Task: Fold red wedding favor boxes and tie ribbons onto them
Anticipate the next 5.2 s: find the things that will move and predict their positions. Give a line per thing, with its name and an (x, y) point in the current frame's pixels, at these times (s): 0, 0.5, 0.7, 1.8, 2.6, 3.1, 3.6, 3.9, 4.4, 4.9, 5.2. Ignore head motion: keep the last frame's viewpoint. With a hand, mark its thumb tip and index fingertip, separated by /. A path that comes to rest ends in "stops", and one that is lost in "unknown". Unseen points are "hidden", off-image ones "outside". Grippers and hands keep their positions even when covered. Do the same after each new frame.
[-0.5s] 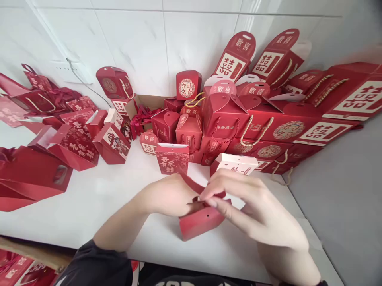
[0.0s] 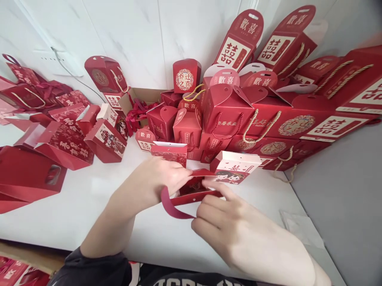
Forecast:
red favor box with picture window: (195, 189) (194, 190) (194, 184) (198, 183) (202, 173) (197, 169) (193, 185) (197, 180) (205, 181) (209, 187) (210, 185)
dark red ribbon strap: (172, 210) (173, 207) (199, 170) (206, 152) (191, 185) (202, 224) (208, 220) (208, 175) (191, 150) (198, 172) (195, 156)
right hand: (204, 226)/(209, 241) (215, 215)/(212, 229) (226, 183)/(217, 190) (209, 170)/(203, 166) (216, 165)/(213, 164) (213, 178)/(214, 184) (215, 175)/(215, 179) (211, 164)/(211, 164) (214, 165)/(198, 169) (209, 177)/(205, 179) (202, 180)/(200, 183)

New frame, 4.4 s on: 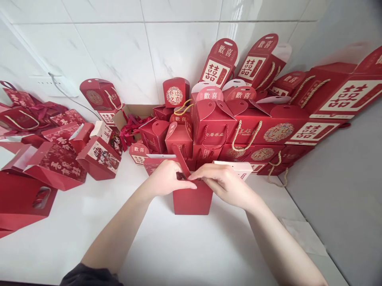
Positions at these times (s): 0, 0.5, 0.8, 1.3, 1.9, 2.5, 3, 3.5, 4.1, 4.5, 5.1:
red favor box with picture window: (193, 196) (195, 205) (194, 205) (195, 205) (194, 206) (192, 208) (192, 209) (192, 209) (194, 209) (200, 190) (191, 193)
dark red ribbon strap: (183, 163) (192, 185) (188, 168) (191, 168) (193, 171) (192, 178) (190, 187) (188, 188) (193, 190) (195, 162) (195, 174)
left hand: (197, 186)/(190, 185) (195, 203)/(190, 193) (195, 203)/(190, 193) (193, 201)/(195, 196) (194, 203)/(197, 197) (192, 204)/(191, 198) (189, 206)/(184, 194) (190, 205)/(183, 194) (196, 199)/(190, 183) (196, 179)/(192, 186) (190, 181)/(178, 190)
right hand: (206, 177)/(190, 182) (203, 189)/(198, 192) (195, 193)/(194, 196) (198, 192)/(196, 196) (197, 195)/(196, 198) (208, 167)/(202, 167) (196, 188)/(199, 194) (197, 195)/(195, 196) (198, 197)/(198, 198) (204, 170)/(204, 174) (202, 180)/(205, 174)

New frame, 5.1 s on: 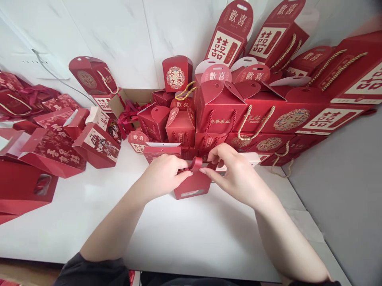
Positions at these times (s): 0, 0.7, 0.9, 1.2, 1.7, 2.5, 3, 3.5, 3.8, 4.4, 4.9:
left hand: (190, 171)/(178, 180) (194, 170)/(191, 176) (191, 170)/(189, 176) (190, 170)/(190, 176) (192, 171)/(190, 174) (193, 170)/(186, 174) (189, 177)/(194, 167) (191, 168)/(177, 176) (190, 168)/(181, 177) (196, 175)/(183, 178) (198, 174)/(187, 179)
right hand: (204, 170)/(207, 164) (200, 168)/(199, 169) (197, 177)/(202, 170) (199, 175)/(203, 172) (203, 171)/(201, 169) (200, 170)/(197, 164) (208, 168)/(204, 166) (202, 170)/(197, 174) (201, 172)/(197, 176) (200, 169)/(200, 173) (195, 164)/(192, 172)

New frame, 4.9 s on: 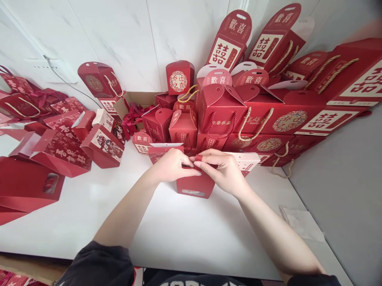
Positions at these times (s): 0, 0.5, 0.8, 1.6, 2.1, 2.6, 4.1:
red favor box with picture window: (195, 183) (196, 184) (195, 186) (32, 198) (22, 190) stops
dark red ribbon strap: (198, 160) (197, 166) (197, 168) outside outside outside outside
left hand: (201, 173)/(190, 177) (198, 173)/(192, 174) (197, 178)/(190, 178) (30, 185)/(10, 191) (32, 153)/outside (151, 148)/(143, 129) unknown
right hand: (198, 163)/(195, 170) (206, 174)/(204, 174) (205, 176)/(203, 180) (214, 173)/(214, 180) (215, 170)/(214, 178) (216, 167)/(213, 175) (218, 166)/(216, 175)

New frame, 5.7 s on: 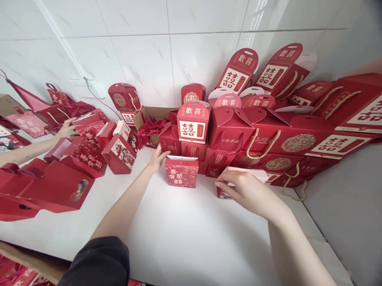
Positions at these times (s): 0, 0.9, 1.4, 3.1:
dark red ribbon strap: hidden (150, 164) (143, 152) (217, 244)
left hand: (168, 151)/(168, 141) (151, 167)/(151, 161) (145, 156)/(142, 154) (125, 188)/(116, 182)
right hand: (220, 182)/(222, 192) (223, 183)/(222, 191) (233, 180)/(227, 181) (228, 238)/(226, 236)

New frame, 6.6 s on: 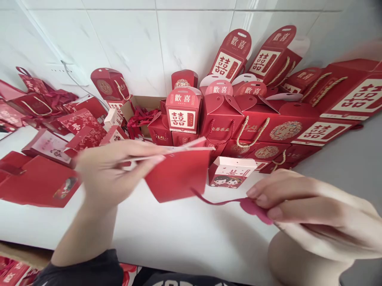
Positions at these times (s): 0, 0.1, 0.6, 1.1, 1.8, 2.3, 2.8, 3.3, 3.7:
dark red ribbon strap: (236, 202) (252, 198) (203, 158) (219, 152) (218, 154) (220, 158) (220, 158) (225, 153) (223, 157)
plain red favor box: (178, 172) (194, 184) (199, 185) stops
left hand: (158, 156)/(157, 148) (185, 167)/(186, 164) (209, 191)/(218, 190) (196, 170)/(204, 163) (191, 169)/(201, 164) (195, 169)/(200, 170) (192, 166)/(204, 155) (198, 171)/(207, 170) (201, 176)/(207, 178)
right hand: (271, 208)/(272, 217) (283, 202)/(286, 213) (223, 193)/(217, 195) (205, 171)/(205, 165) (201, 173)/(200, 165) (207, 172)/(201, 170) (199, 179)/(204, 168) (204, 173)/(211, 165) (205, 168)/(205, 171)

